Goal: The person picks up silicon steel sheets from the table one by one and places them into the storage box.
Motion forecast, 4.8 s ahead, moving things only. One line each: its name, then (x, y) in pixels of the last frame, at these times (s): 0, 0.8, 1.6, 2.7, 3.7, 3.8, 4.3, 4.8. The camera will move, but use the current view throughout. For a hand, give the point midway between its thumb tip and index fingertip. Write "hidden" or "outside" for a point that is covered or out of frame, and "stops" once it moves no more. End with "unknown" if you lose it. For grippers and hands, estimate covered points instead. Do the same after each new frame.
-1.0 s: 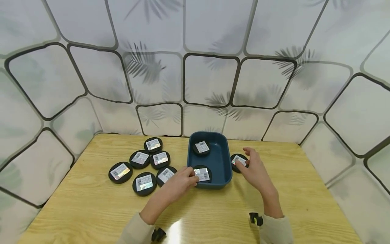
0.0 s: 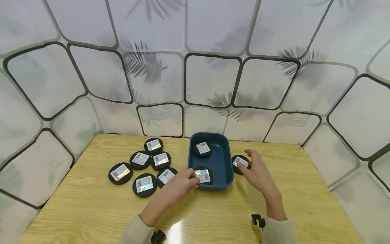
right hand: (242, 156) (244, 157) (246, 159) (241, 162) (239, 163) (239, 163) (241, 167) (247, 173)

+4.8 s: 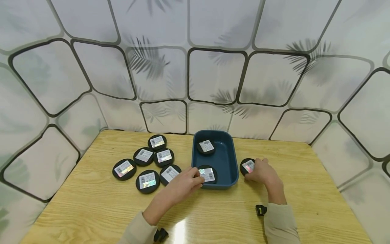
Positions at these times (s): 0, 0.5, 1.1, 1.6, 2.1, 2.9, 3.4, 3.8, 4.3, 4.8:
black round steel sheet with label: (249, 167) (251, 169) (252, 171) (252, 170) (253, 167) (249, 158) (237, 156) (229, 157) (223, 157) (219, 158)
right hand: (251, 172) (252, 172) (252, 171) (252, 171) (253, 168) (248, 156) (235, 155) (227, 155) (221, 155) (218, 156)

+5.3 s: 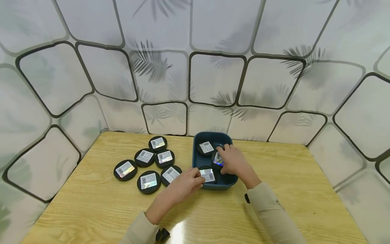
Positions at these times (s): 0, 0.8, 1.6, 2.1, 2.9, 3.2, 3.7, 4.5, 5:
right hand: (219, 159) (219, 161) (219, 160) (226, 159) (233, 165) (230, 170) (226, 186) stops

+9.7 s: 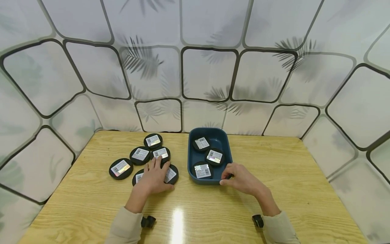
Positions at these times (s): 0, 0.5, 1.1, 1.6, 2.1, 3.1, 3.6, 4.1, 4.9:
black round steel sheet with label: (169, 174) (169, 175) (170, 165) (180, 155) (194, 157) (202, 166) (201, 166) (202, 168) (202, 170)
left hand: (172, 173) (171, 175) (172, 164) (183, 154) (197, 156) (206, 168) stops

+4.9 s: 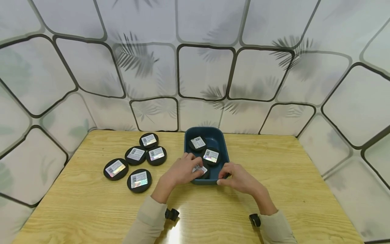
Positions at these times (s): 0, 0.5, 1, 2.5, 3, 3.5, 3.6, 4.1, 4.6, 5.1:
black round steel sheet with label: (140, 180) (140, 180) (140, 180) (140, 180) (140, 180) (139, 181) (139, 181) (141, 181) (154, 177) (178, 141)
left hand: (202, 170) (201, 169) (200, 168) (173, 154) (150, 166) (144, 174) (145, 175) (150, 179) (159, 173) (180, 137)

